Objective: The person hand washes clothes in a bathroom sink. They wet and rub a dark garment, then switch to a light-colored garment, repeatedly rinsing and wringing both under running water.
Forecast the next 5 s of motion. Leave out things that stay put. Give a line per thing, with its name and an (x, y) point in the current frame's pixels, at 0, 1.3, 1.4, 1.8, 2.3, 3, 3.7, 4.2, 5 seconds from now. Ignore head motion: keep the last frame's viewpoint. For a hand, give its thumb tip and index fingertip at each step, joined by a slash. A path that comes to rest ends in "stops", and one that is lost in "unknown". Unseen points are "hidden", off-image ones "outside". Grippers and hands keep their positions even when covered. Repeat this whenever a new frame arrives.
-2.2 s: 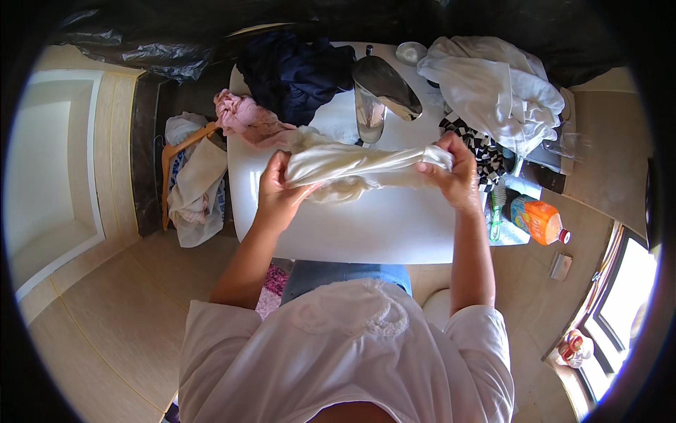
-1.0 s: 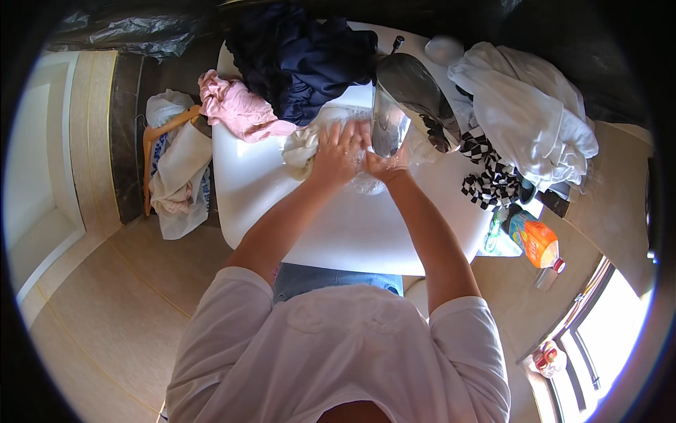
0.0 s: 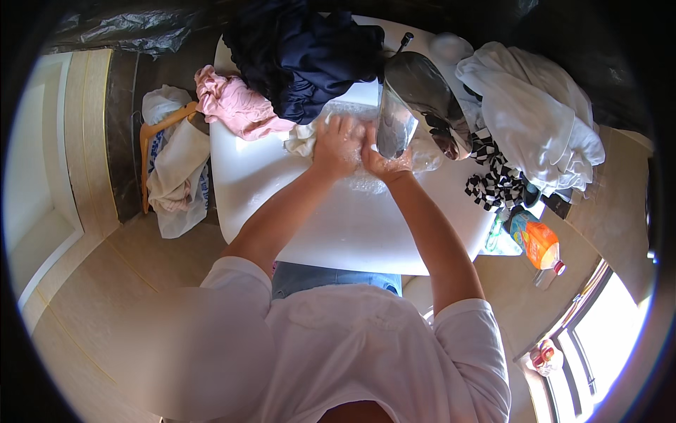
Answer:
cream-white wet garment: (359, 161) (373, 167) (372, 163) (386, 173) (368, 171) (364, 163) (302, 143) (365, 165) (354, 175)
left hand: (358, 144)/(358, 128) (362, 139)/(356, 126) (333, 141)/(325, 134) (370, 163)/(364, 137) (389, 199)/(389, 157) (319, 177)/(293, 146) (351, 156)/(350, 129) (354, 152)/(346, 135) (358, 140)/(362, 123)
right hand: (366, 140)/(364, 127) (382, 139)/(400, 119) (403, 148)/(424, 132) (412, 163)/(425, 153) (395, 217)/(406, 166) (422, 163)/(436, 144) (359, 145)/(355, 122) (395, 145)/(403, 126) (380, 133)/(385, 112)

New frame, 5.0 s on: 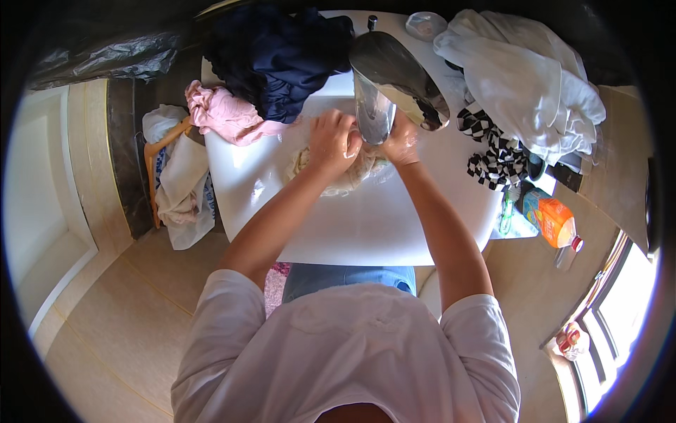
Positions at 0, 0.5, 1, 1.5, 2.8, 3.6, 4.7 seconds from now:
cream-white wet garment: (354, 171) (309, 158) (359, 167) (379, 178) (364, 161) stops
left hand: (354, 137)/(355, 119) (359, 144)/(357, 123) (354, 144)/(348, 132) (330, 171)/(313, 159) (327, 160)/(325, 152) (351, 123)/(343, 123) (366, 150)/(354, 125)
right hand: (375, 127)/(377, 106) (359, 129)/(360, 113) (389, 153)/(403, 144) (447, 168)/(455, 158) (403, 168)/(404, 162) (389, 119)/(388, 114) (363, 134)/(372, 115)

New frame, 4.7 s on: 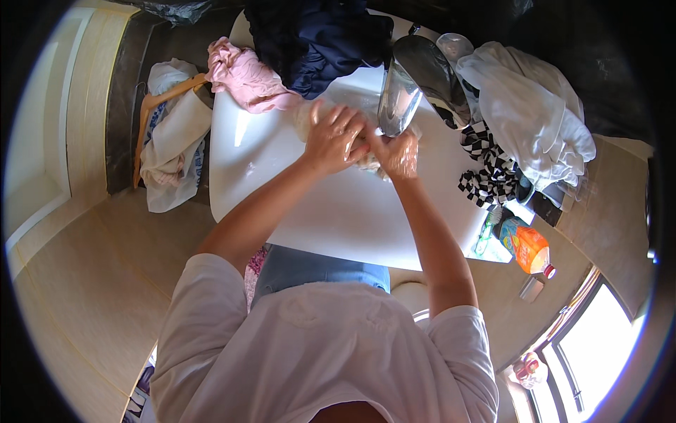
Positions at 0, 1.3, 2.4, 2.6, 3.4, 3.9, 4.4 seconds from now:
cream-white wet garment: (367, 157) (362, 170) (372, 150) (370, 153) (361, 157) (364, 166) (366, 152)
left hand: (367, 147)/(361, 121) (360, 151)/(361, 128) (365, 134)/(365, 121) (369, 127)/(366, 100) (365, 118)/(361, 114) (364, 153)/(365, 134) (371, 122)/(360, 109)
right hand: (369, 130)/(380, 115) (368, 148)/(366, 119) (361, 131)/(375, 104) (379, 129)/(384, 119) (363, 127)/(378, 108) (365, 159)/(375, 135) (380, 126)/(380, 113)

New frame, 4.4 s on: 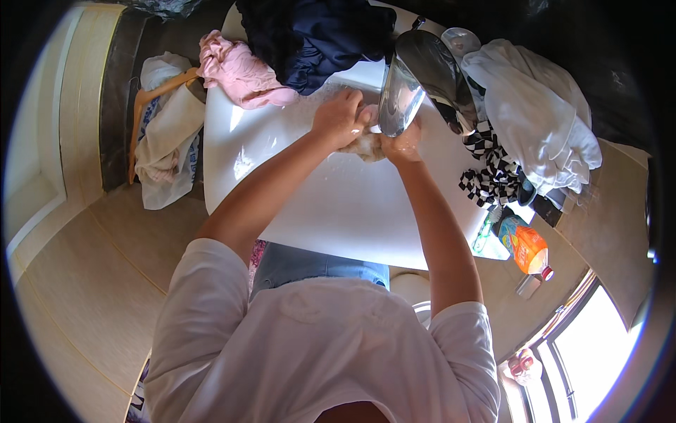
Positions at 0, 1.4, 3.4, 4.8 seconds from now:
cream-white wet garment: (365, 146) (365, 165) (365, 128) (443, 222)
left hand: (371, 116)/(361, 101) (370, 145)/(376, 114) (367, 147)/(366, 127) (345, 216)/(329, 157)
right hand: (381, 119)/(381, 106) (376, 141)/(384, 119) (370, 142)/(377, 129) (537, 234)/(571, 226)

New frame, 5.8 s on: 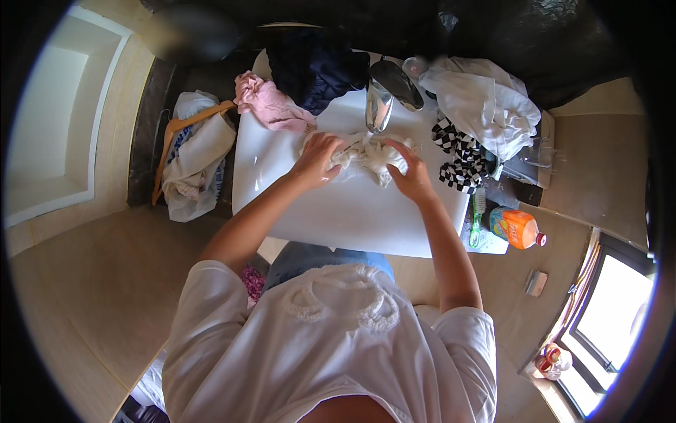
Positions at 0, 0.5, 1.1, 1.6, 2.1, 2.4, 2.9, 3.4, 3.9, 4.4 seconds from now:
cream-white wet garment: (364, 155) (355, 158) (361, 155) (352, 152) (363, 158) (363, 165) (356, 173) (364, 166) (365, 161) (379, 129)
left hand: (337, 163)/(345, 143) (354, 159)/(352, 145) (352, 147)/(351, 129) (356, 158)/(353, 140) (361, 138)/(353, 129) (351, 141)/(342, 128) (360, 161)/(361, 143) (359, 139)/(345, 133) (337, 154)/(339, 141) (330, 125)/(336, 102)
right hand: (393, 165)/(389, 145) (353, 159)/(359, 144) (361, 140)/(369, 130) (354, 164)/(362, 144) (370, 138)/(372, 131) (382, 150)/(384, 140) (358, 154)/(361, 144) (365, 150)/(373, 133) (391, 149)/(390, 148) (468, 132)/(458, 124)

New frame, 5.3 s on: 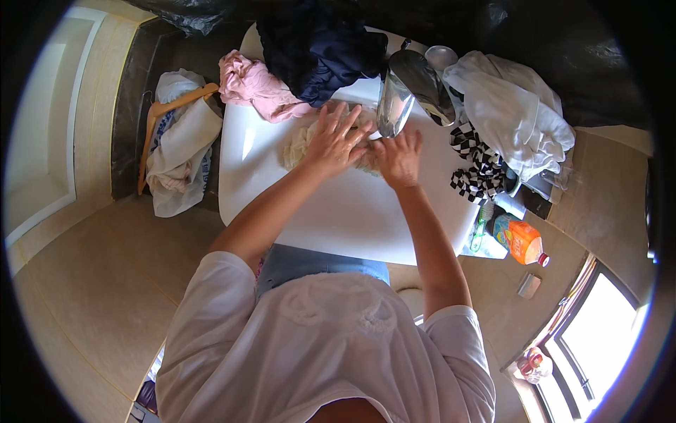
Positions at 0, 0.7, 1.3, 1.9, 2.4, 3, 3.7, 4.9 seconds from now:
cream-white wet garment: (361, 157) (309, 140) (300, 157) (364, 157) (363, 165) (363, 159) (366, 166) (371, 165)
left hand: (363, 151)/(367, 124) (360, 133)/(356, 123) (354, 155)/(360, 135) (355, 148)/(352, 121) (353, 150)/(359, 131) (368, 140)/(366, 132) (362, 154)/(363, 134) (369, 143)/(367, 137)
right hand: (375, 148)/(379, 131) (364, 131)/(368, 121) (357, 155)/(367, 135) (386, 137)/(391, 131) (372, 150)/(377, 132) (364, 135)/(371, 122) (368, 155)/(368, 139) (365, 142)/(372, 119)

